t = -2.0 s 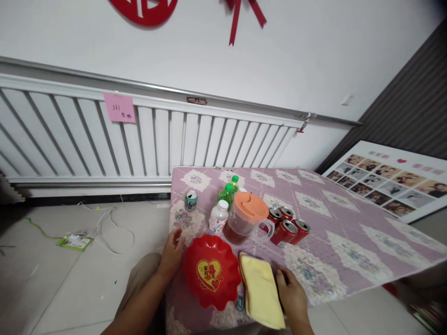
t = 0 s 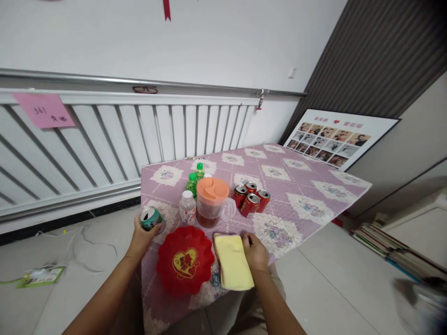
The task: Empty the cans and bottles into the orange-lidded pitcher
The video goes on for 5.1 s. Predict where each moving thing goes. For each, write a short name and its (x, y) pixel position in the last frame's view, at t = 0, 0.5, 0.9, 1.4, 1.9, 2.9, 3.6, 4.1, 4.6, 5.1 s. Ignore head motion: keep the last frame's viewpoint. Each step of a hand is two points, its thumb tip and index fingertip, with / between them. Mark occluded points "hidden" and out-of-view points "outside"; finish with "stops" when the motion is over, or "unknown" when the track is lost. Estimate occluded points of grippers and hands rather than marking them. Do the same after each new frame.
green drink can: (150, 219) (170, 249) (184, 250) (181, 249) (179, 252) (176, 250) (172, 252) stops
orange-lidded clear pitcher: (211, 202) (211, 202) (211, 202) (211, 202) (211, 202) (217, 192) (225, 239) (219, 241) (215, 243) (213, 242)
left hand: (160, 222)/(145, 212) (180, 256)/(164, 231) (189, 256)/(175, 230) (179, 261)/(177, 234) (182, 260)/(178, 232) (181, 259)/(178, 234) stops
right hand: (245, 236)/(242, 236) (251, 231)/(248, 229) (182, 259)/(196, 228) (185, 256)/(186, 228) (203, 241)/(205, 225) (234, 186)/(236, 199) (233, 220)/(249, 233) (224, 224)/(235, 231) (214, 226)/(227, 231) (209, 225)/(219, 229)

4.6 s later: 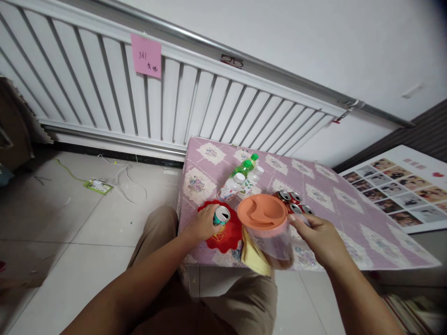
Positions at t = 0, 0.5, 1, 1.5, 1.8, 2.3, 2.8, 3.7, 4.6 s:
right hand: (285, 216)/(290, 226) (278, 213)/(280, 220) (274, 213)/(277, 220) (271, 212)/(278, 223) (270, 212)/(277, 222) (270, 211)/(274, 220) (271, 210)/(275, 219) (270, 209)/(278, 219) (275, 209)/(279, 216)

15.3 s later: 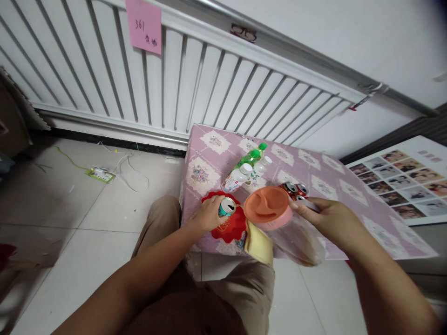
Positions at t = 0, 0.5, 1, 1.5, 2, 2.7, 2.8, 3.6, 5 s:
orange-lidded clear pitcher: (281, 224) (279, 220) (288, 200) (277, 191) (273, 190) stops
yellow cloth: (258, 244) (258, 244) (258, 244) (258, 244) (258, 244) (256, 233) (249, 226) (236, 226) (240, 230)
right hand: (286, 202)/(294, 213) (301, 208)/(302, 215) (327, 202)/(315, 214) (301, 197)/(291, 206) (278, 224)/(279, 219) (266, 231)/(263, 218) (258, 222)/(255, 206) (239, 215)/(237, 205) (244, 224)/(237, 214)

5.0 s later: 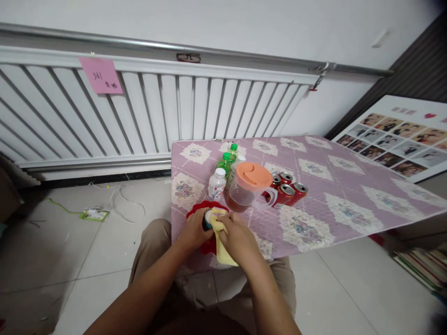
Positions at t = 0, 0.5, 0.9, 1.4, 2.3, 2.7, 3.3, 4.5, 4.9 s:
green drink can: (208, 220) (209, 220) (213, 219) (217, 221) (214, 216) (217, 224) (214, 215) (209, 203) (205, 212)
yellow cloth: (223, 237) (223, 241) (240, 250) (234, 239) (225, 240) (235, 237) (225, 233) hidden (258, 249)
left hand: (213, 229)/(211, 209) (214, 230)/(213, 210) (215, 229)/(214, 210) (218, 232)/(219, 209) (216, 226)/(213, 205) (212, 233)/(213, 211) (219, 226)/(213, 204) (213, 210)/(204, 192) (209, 218)/(201, 200)
right hand: (223, 230)/(216, 221) (227, 231)/(221, 217) (246, 238)/(240, 223) (235, 227)/(231, 213) (230, 226)/(230, 211) (234, 224)/(231, 210) (229, 222)/(230, 208) unknown

